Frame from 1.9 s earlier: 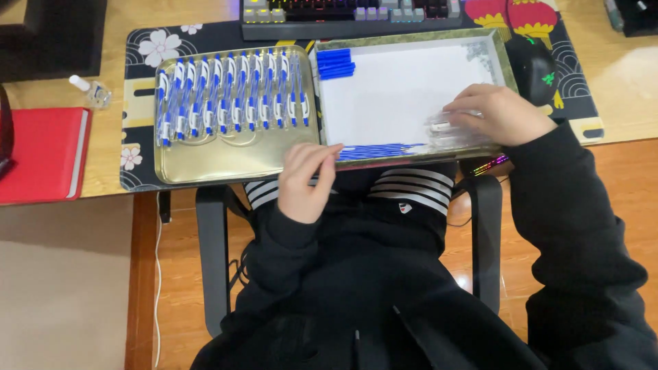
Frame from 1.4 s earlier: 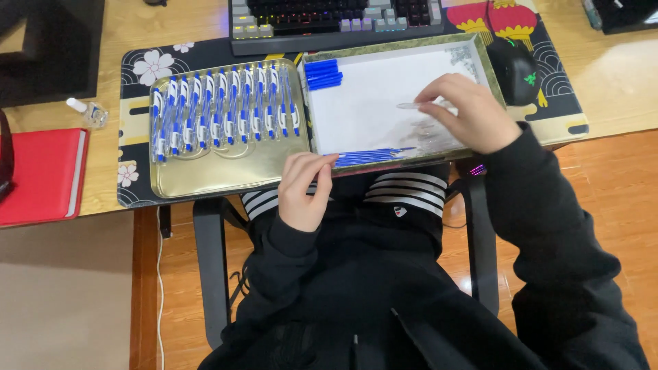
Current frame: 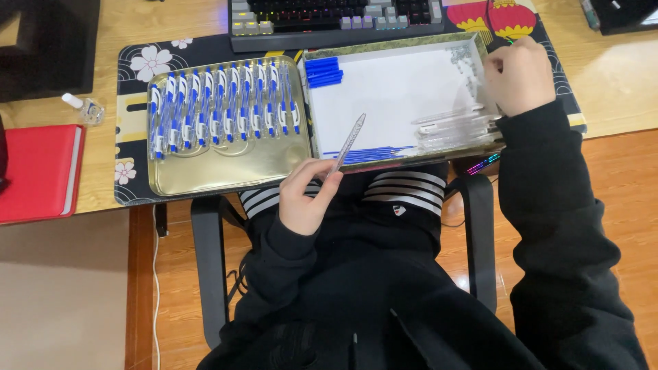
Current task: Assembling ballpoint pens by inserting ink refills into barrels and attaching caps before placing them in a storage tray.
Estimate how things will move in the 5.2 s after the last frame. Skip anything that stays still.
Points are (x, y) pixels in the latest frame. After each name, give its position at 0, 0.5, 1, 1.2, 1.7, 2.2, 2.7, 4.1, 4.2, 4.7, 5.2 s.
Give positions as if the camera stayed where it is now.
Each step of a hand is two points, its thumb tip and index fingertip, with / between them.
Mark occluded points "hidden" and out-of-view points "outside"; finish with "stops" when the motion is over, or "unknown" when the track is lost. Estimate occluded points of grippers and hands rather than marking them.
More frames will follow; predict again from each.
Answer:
clear pen barrel with white clip: (347, 148) (350, 146) (359, 158) (357, 169) (347, 195) (350, 191) (346, 179) (325, 178) (323, 177) (315, 178) (313, 177)
small metal spring: hidden hidden (466, 97) (455, 94) (386, 178) (368, 182) hidden hidden hidden hidden hidden
blue ink refill: hidden hidden hidden hidden hidden hidden (362, 160) (365, 139) (364, 141) (358, 146) hidden
left hand: (339, 173)/(341, 164) (339, 175)/(342, 165) (346, 179)/(336, 165) (342, 180)/(336, 168) (354, 198)/(358, 178) (355, 195)/(364, 172) (354, 185)/(353, 167) (341, 174)/(340, 166) (340, 173)/(339, 165) (335, 170)/(333, 165) (330, 174)/(327, 157)
right hand: (496, 64)/(494, 84) (475, 78)/(484, 77) (465, 96)/(473, 99) (456, 91)/(461, 94) (397, 179)/(394, 175) (377, 179)/(368, 178) (370, 168)/(359, 159) (384, 112)/(387, 100) (385, 114)/(389, 103) (381, 122)/(385, 114) (329, 21)/outside

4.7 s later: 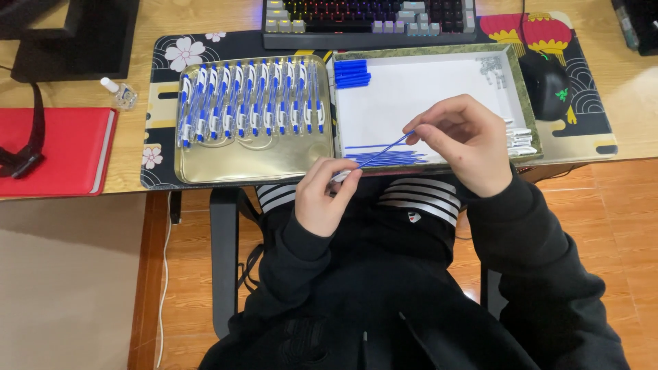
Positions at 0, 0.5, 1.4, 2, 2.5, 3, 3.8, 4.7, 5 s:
blue pen cap: hidden hidden hidden hidden hidden (345, 93) (349, 131) (364, 162) (366, 163)
right hand: (413, 127)/(418, 120) (363, 24)/outside (353, 38)/(358, 44) (356, 92)/(358, 87) (352, 89)/(353, 84) (356, 92)/(354, 90) (352, 128)/(343, 127) (359, 166)/(353, 164) (355, 172)/(347, 165)

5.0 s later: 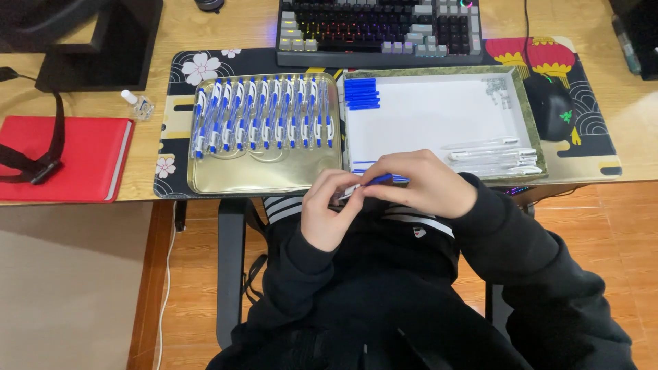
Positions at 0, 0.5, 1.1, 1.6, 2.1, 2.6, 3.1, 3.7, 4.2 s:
clear pen barrel with white clip: (345, 193) (350, 195) (356, 193) (356, 192) (351, 191) (327, 206) stops
blue pen cap: (377, 180) (371, 186) (373, 189) (370, 188) (366, 182) hidden hidden (298, 180) (298, 178)
left hand: (362, 188)/(363, 179) (367, 191)/(368, 184) (372, 192)/(368, 182) (371, 191)/(366, 181) (365, 188)/(365, 177) (307, 168)/(320, 200) (298, 167)/(310, 199) (296, 169)/(305, 200) (294, 168)/(305, 201)
right hand: (366, 188)/(358, 181) (377, 185)/(371, 183) (382, 190)/(367, 187) (381, 192)/(363, 184) (409, 179)/(391, 155) (557, 98)/(585, 71) (538, 109)/(560, 75) (536, 116)/(552, 87) (550, 48)/(565, 17)

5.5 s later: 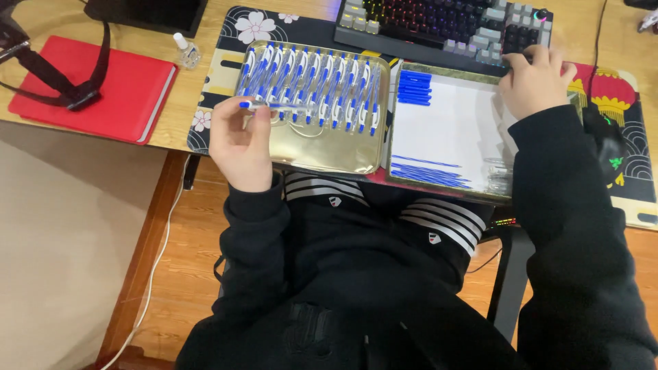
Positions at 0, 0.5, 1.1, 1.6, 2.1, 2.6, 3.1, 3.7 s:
clear pen barrel with white clip: (280, 106) (272, 90) (261, 92) (273, 90) stops
blue pen cap: (246, 105) (262, 106) stops
clear pen barrel with white clip: hidden hidden hidden (528, 166) (532, 173) (533, 138) (449, 158) (441, 166)
left hand: (266, 108)/(253, 102) (270, 101)/(264, 96) (279, 108)/(275, 97) (283, 115)/(286, 104) (339, 135)/(348, 126) (347, 139)/(355, 131) (398, 170)/(408, 158) (403, 177)/(408, 166)
right hand: (508, 69)/(506, 57) (507, 72)/(505, 59) (507, 71)/(505, 58) (515, 113)/(518, 115) (519, 167)/(516, 165) (521, 138)/(521, 132) (468, 152)/(461, 142) (485, 140)/(486, 117)

